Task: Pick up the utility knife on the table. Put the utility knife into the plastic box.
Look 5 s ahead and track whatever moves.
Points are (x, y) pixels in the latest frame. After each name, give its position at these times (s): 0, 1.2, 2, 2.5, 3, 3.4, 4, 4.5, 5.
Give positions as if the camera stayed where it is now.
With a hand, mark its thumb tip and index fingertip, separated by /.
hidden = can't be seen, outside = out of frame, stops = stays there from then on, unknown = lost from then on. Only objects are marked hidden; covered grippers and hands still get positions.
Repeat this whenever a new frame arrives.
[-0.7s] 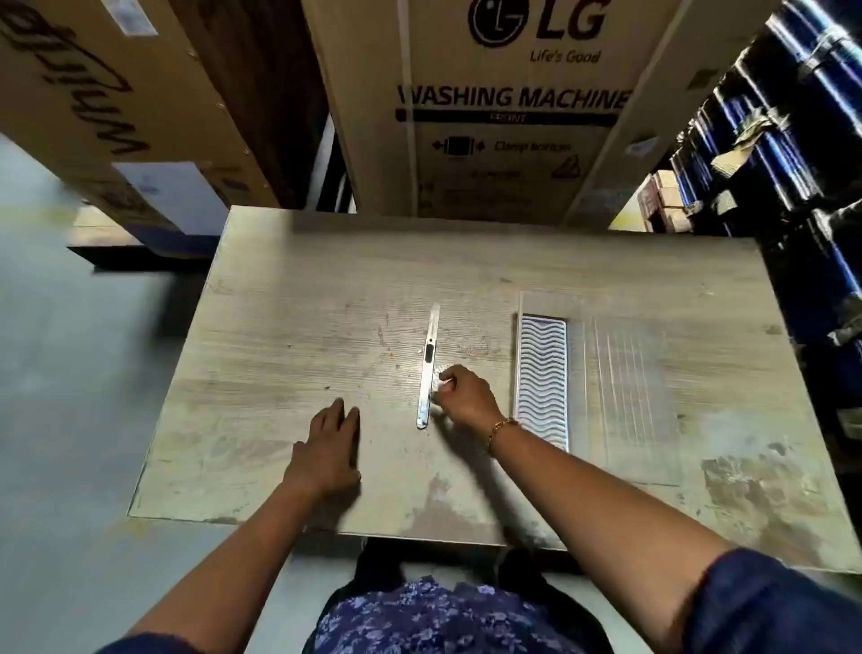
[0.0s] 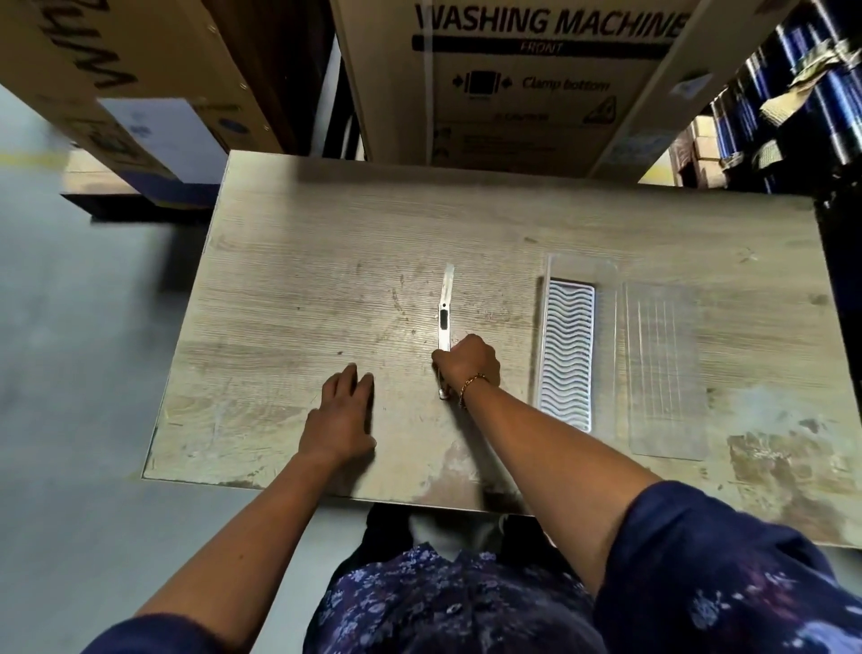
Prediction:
metal utility knife: (444, 342) (475, 318) (545, 263) (601, 317) (636, 320) (625, 320) (598, 342) (560, 348) (563, 357)
left hand: (367, 442)/(365, 375) (368, 439)/(365, 371) (369, 440)/(365, 371) (370, 438)/(366, 372) (432, 445)/(427, 376) (432, 445)/(428, 375) (436, 442)/(428, 376) (433, 447)/(415, 385) (451, 444)/(431, 384)
right hand: (435, 356)/(449, 357) (484, 328)/(484, 334) (553, 293)/(538, 259) (617, 323)/(601, 294) (674, 328)/(659, 315) (633, 361)/(629, 319) (601, 387)/(589, 330) (570, 362)/(558, 350) (587, 367)/(583, 353)

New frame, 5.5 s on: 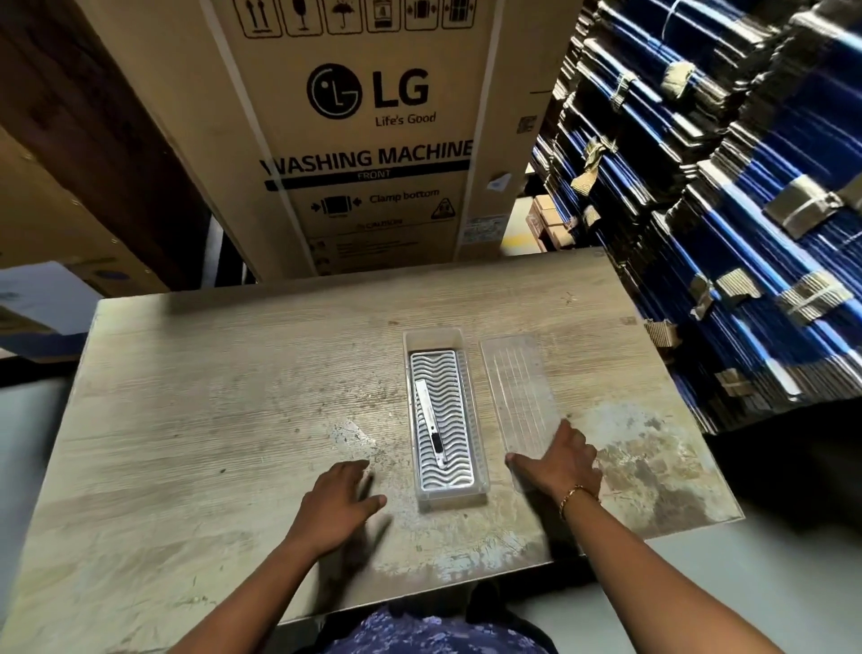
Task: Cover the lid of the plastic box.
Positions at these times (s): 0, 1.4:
clear plastic lid: (524, 403) (437, 403)
left hand: (387, 496)/(367, 463) (427, 475)/(413, 399)
right hand: (508, 455)/(566, 422) (467, 461)/(468, 390)

